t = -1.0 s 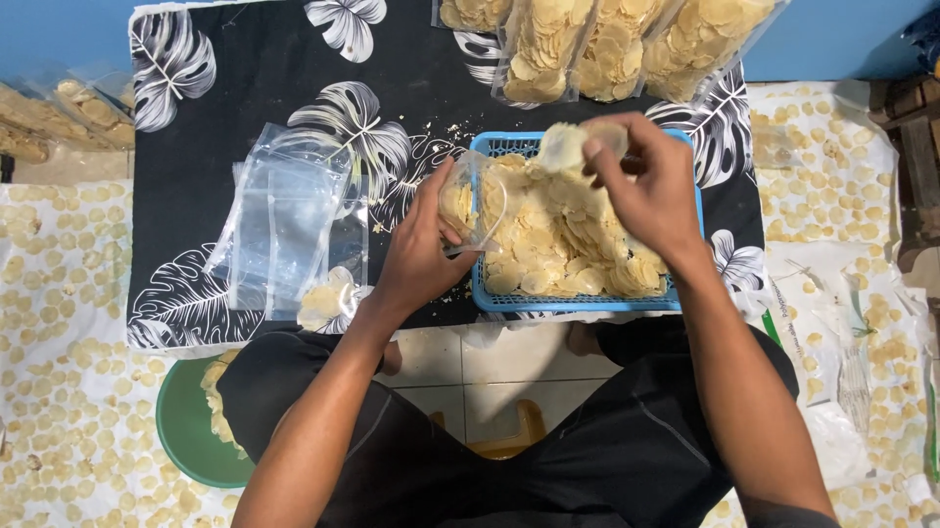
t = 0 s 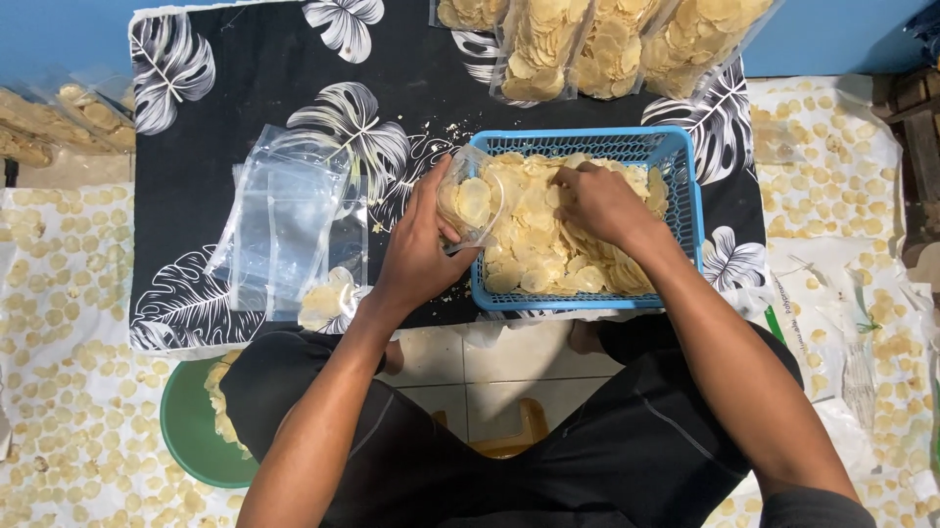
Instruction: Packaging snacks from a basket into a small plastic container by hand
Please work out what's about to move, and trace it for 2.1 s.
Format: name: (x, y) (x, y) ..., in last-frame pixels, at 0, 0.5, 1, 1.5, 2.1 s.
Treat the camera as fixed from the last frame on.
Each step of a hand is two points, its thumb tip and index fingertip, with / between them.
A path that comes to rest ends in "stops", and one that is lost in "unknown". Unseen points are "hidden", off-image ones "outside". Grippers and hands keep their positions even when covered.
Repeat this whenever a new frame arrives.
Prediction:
small bunch of round yellow chips: hidden (568, 189) (548, 179) (492, 192) hidden
left hand: (477, 239)/(446, 159) (467, 241)/(440, 160) (469, 255)/(446, 166) (480, 263)/(447, 165) (477, 251)/(440, 163)
right hand: (569, 210)/(560, 188) (568, 192)/(561, 189) (558, 177)/(538, 158) (496, 191)/(479, 158) (519, 210)/(513, 186)

